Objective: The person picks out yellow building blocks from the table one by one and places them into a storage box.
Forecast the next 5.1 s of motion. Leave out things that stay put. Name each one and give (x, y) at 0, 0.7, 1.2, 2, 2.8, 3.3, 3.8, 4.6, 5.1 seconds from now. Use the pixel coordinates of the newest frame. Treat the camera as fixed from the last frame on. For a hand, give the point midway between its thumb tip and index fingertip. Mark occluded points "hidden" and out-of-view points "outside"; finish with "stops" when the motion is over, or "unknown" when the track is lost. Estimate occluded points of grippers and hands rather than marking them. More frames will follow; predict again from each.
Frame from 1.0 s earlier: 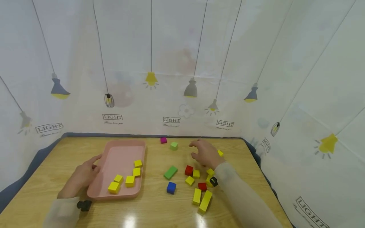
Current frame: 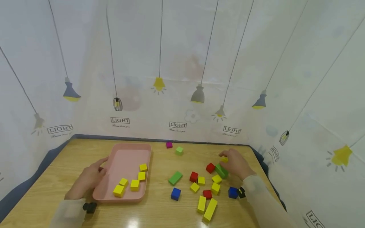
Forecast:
yellow cube block: (224, 159) (225, 160) (224, 160) (221, 157) (202, 154) (186, 158) (167, 168) (138, 185) (134, 193)
right hand: (218, 158) (220, 159) (220, 160) (217, 156) (199, 154) (183, 157) (165, 166) (139, 185) (133, 192)

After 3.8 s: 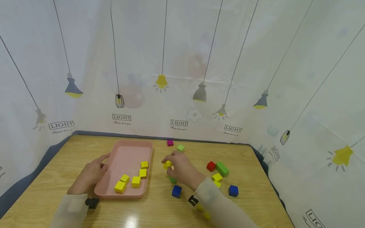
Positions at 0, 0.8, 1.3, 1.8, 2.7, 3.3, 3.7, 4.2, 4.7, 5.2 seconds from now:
yellow cube block: (168, 165) (139, 183) (135, 190) (139, 187) stops
right hand: (166, 164) (140, 182) (135, 189) (137, 187) (172, 174) (198, 174) (207, 178) (210, 183) (210, 183) (210, 180)

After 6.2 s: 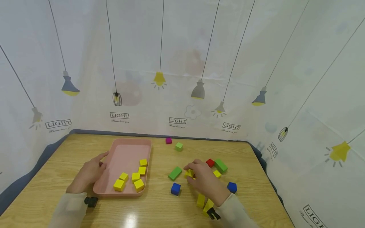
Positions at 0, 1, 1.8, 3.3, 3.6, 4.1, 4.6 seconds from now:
yellow cube block: (189, 174) (141, 178) (125, 186) (130, 184) stops
right hand: (186, 171) (141, 177) (126, 185) (151, 184) (162, 183) (183, 185) (194, 193)

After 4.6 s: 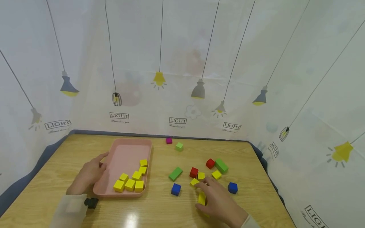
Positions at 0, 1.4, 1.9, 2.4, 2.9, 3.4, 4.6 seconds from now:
short yellow rectangular block: (202, 198) (197, 194) (188, 192) (177, 187) (163, 182) (146, 178) (109, 180)
right hand: (194, 193) (193, 192) (184, 189) (175, 185) (162, 179) (146, 175) (112, 178)

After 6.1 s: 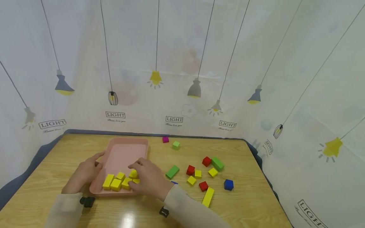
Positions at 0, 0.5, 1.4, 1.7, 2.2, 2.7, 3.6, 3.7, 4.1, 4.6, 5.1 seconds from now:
long yellow rectangular block: (208, 198) (208, 198) (208, 198) (208, 198) (207, 197) (205, 192) (193, 185) (190, 183) (175, 178) (156, 172) (134, 166)
right hand: (132, 172) (150, 174) (188, 183) (194, 187) (199, 190) (200, 189) (189, 181) (186, 179) (172, 174) (154, 168) (133, 162)

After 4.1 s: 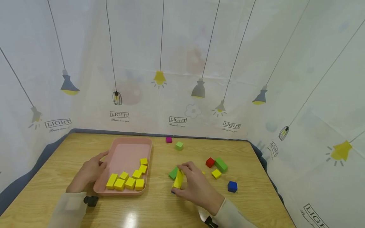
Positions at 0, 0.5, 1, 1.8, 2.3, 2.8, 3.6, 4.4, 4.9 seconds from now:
long yellow rectangular block: (179, 179) (159, 173) (137, 166) (109, 169) (108, 173) stops
right hand: (175, 174) (157, 168) (137, 162) (111, 165) (110, 166) (116, 165) (148, 162) (181, 167) (195, 167)

